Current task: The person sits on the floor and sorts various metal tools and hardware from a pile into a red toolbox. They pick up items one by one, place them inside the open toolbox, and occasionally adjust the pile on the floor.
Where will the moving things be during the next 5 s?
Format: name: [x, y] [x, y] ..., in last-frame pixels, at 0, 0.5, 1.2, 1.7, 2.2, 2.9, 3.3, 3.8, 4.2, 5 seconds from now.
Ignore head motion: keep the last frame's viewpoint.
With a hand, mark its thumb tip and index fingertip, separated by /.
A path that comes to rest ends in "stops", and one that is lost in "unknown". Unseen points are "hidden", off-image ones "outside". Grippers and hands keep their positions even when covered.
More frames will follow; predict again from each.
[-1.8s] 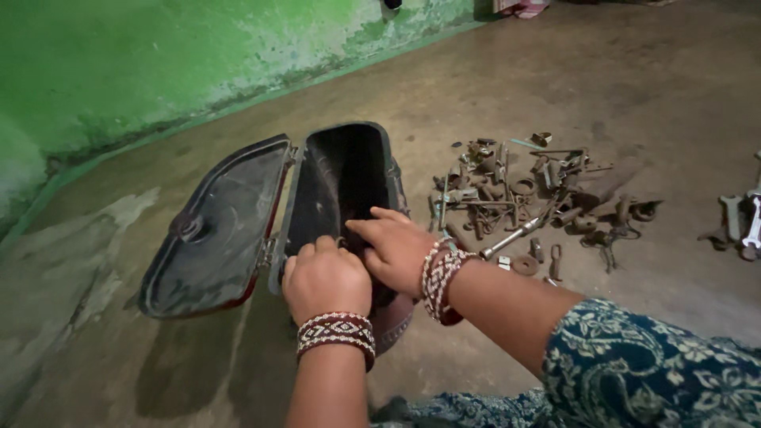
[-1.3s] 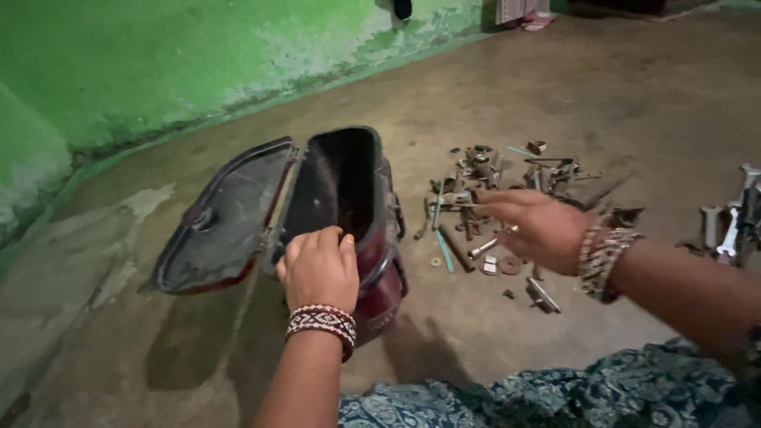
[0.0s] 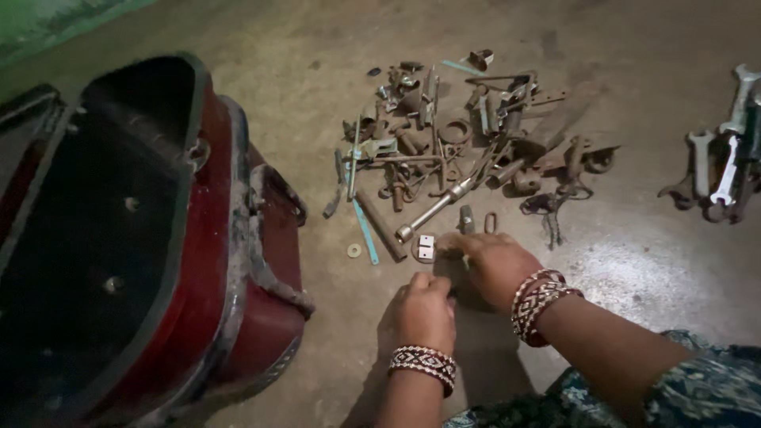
metal latch with shiny rod: [489, 293] [489, 293] [489, 293] [489, 293] [489, 293] [489, 293] [489, 293] [486, 288] [479, 290] [335, 293]
left hand: [448, 299]/[448, 288] [431, 272]/[425, 266] [50, 316]/[20, 308] outside [13, 352]/outside [459, 366]/[456, 340] [456, 316]/[454, 289] [454, 311]/[448, 289] [463, 319]/[453, 294] [362, 286]/[353, 262]
right hand: [475, 268]/[448, 238] [459, 274]/[456, 262] [161, 364]/[116, 284] outside/[44, 334] [153, 406]/[164, 302] [541, 277]/[533, 263] [501, 292]/[519, 274] [486, 308]/[512, 287] [503, 297]/[503, 292] [388, 282]/[381, 282]

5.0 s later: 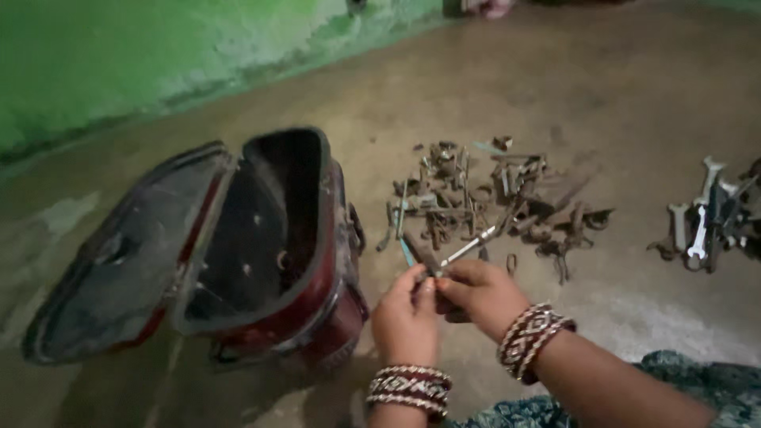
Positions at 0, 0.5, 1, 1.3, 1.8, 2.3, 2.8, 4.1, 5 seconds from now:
metal latch with shiny rod: [428, 263] [287, 206] hidden hidden hidden hidden hidden hidden hidden
short dark metal bit: [483, 253] [483, 253] [483, 253] [483, 253] [483, 253] [483, 253] [483, 253] [483, 253] [372, 169]
left hand: [428, 280]/[421, 266] [236, 239]/[242, 234] [264, 254]/[273, 224] [265, 257]/[274, 248] [264, 259]/[274, 259] [295, 270]/[276, 262] [446, 246]/[434, 220] [490, 280]/[491, 277] [402, 206]/[386, 184]
right hand: [442, 283]/[435, 286] [310, 216]/[317, 208] [318, 222]/[299, 191] [321, 231]/[308, 215] [313, 252]/[313, 247] [362, 311]/[342, 247] [560, 225]/[545, 213] [483, 291]/[480, 294] [421, 209]/[394, 187]

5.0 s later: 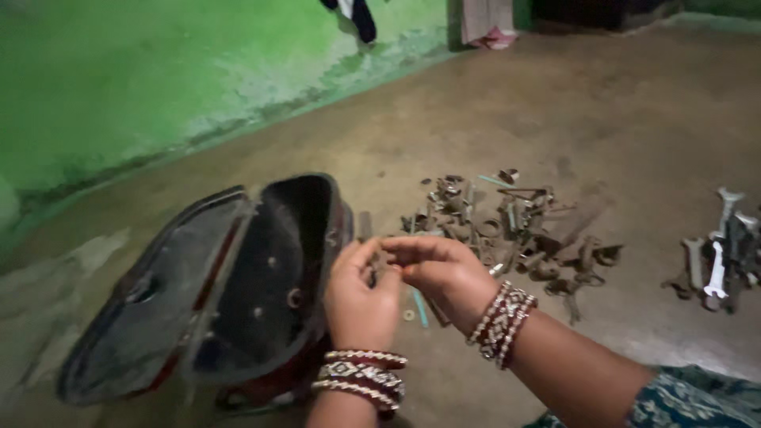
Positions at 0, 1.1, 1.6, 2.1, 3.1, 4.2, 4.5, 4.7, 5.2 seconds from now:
rusty curved handle tool: [586, 256] [586, 256] [586, 256] [586, 256] [586, 256] [585, 265] [575, 277] [578, 277] [573, 257]
left hand: [392, 265]/[378, 242] [310, 284]/[280, 247] [338, 295]/[340, 268] [492, 305]/[500, 292] [627, 296]/[619, 283] [587, 269]/[585, 257] [579, 276]/[571, 274] [590, 291]/[580, 284] [579, 266]/[572, 256]
right hand: [409, 270]/[385, 245] [327, 306]/[321, 255] [492, 311]/[476, 248] [607, 267]/[598, 251] [642, 248]/[640, 239] [625, 258]/[620, 255] [618, 261]/[614, 261] [614, 262]/[611, 261] [584, 275]/[584, 252]

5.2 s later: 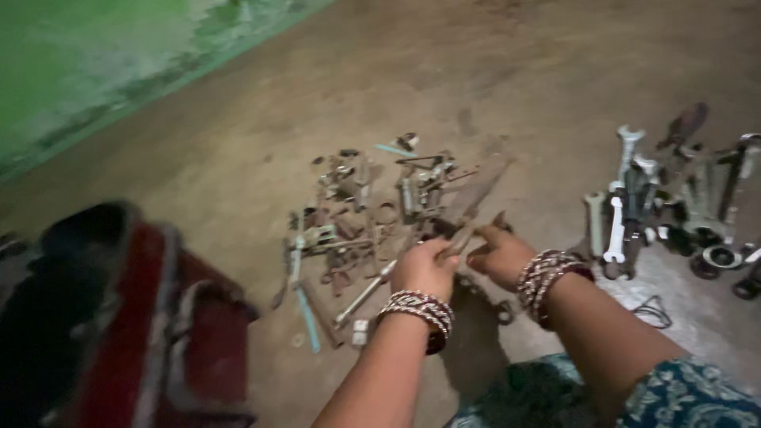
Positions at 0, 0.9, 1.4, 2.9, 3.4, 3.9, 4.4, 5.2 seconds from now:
rusty curved handle tool: [459, 240] [108, 327] hidden hidden hidden hidden hidden hidden
left hand: [456, 259]/[450, 246] [62, 383]/[64, 370] [116, 341]/[123, 326] [321, 353]/[322, 338] [297, 337]/[305, 346] [311, 350]/[310, 339] [61, 396]/[55, 361] outside/[28, 406]
right hand: [472, 259]/[473, 230] [100, 372]/[77, 293] [115, 376]/[112, 310] [364, 337]/[361, 315] [369, 340]/[363, 330] [372, 326]/[378, 314] [102, 386]/[78, 356] [235, 380]/[182, 332]

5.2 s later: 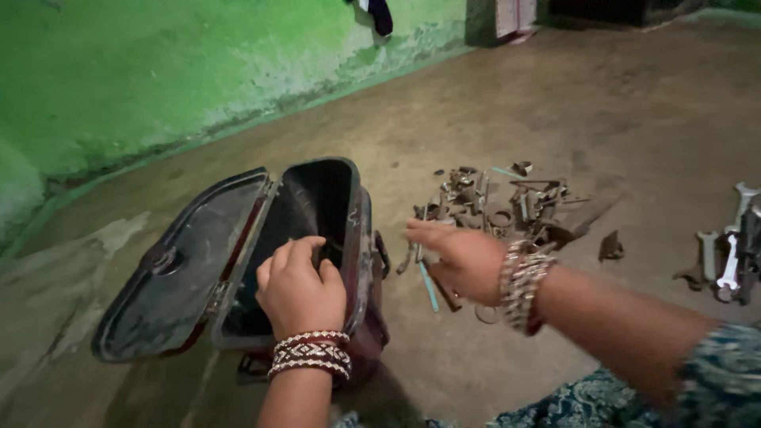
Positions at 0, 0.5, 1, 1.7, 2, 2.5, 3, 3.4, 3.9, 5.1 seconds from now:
chrome socket wrench: [485, 260] [485, 260] [493, 259] [506, 258] [435, 219] [318, 245] hidden hidden hidden hidden
left hand: [326, 262]/[319, 243] [454, 275]/[459, 265] [474, 284]/[471, 268] [481, 276]/[480, 275] [417, 255]/[409, 254] [307, 283]/[295, 286] [314, 276]/[310, 282] [318, 263]/[318, 262] [435, 281]/[439, 275] [476, 298]/[473, 285]
right hand: [437, 267]/[403, 228] [545, 268]/[529, 245] [543, 262]/[537, 250] [529, 274]/[503, 232] [461, 265]/[427, 222] [322, 283]/[316, 248] [324, 288]/[316, 250] [371, 298]/[354, 253] [507, 286]/[491, 250] [509, 280]/[501, 258]

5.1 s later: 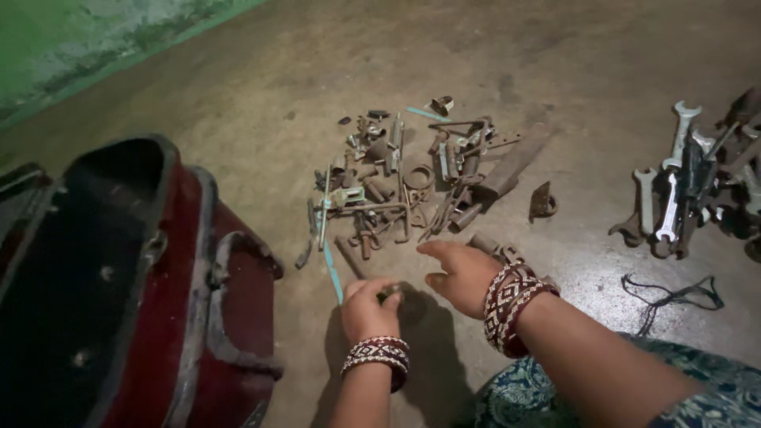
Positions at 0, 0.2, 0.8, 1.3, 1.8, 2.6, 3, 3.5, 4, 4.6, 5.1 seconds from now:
small dark socket: [388, 292] [390, 262] hidden hidden hidden hidden hidden hidden hidden hidden hidden
rusty pipe: [353, 262] [353, 262] [353, 262] [353, 262] [353, 262] [353, 262] [359, 259] [361, 212] [28, 230] [100, 295] hidden
left hand: [397, 298]/[393, 281] [390, 275]/[387, 257] [32, 365]/[30, 336] [47, 374]/[51, 353] [212, 402]/[218, 381] [389, 278]/[380, 266] [388, 285]/[385, 278] [384, 257]/[380, 242] [59, 342]/[36, 316] [79, 363]/[94, 342] [66, 357]/[70, 347]
right hand: [431, 279]/[422, 246] [413, 275]/[385, 239] [89, 398]/[67, 301] [121, 426]/[109, 328] [343, 357]/[318, 271] [420, 265]/[424, 222] [413, 266]/[416, 227] [401, 286]/[382, 228] [78, 393]/[19, 300] [126, 387]/[119, 311] [109, 403]/[103, 314]

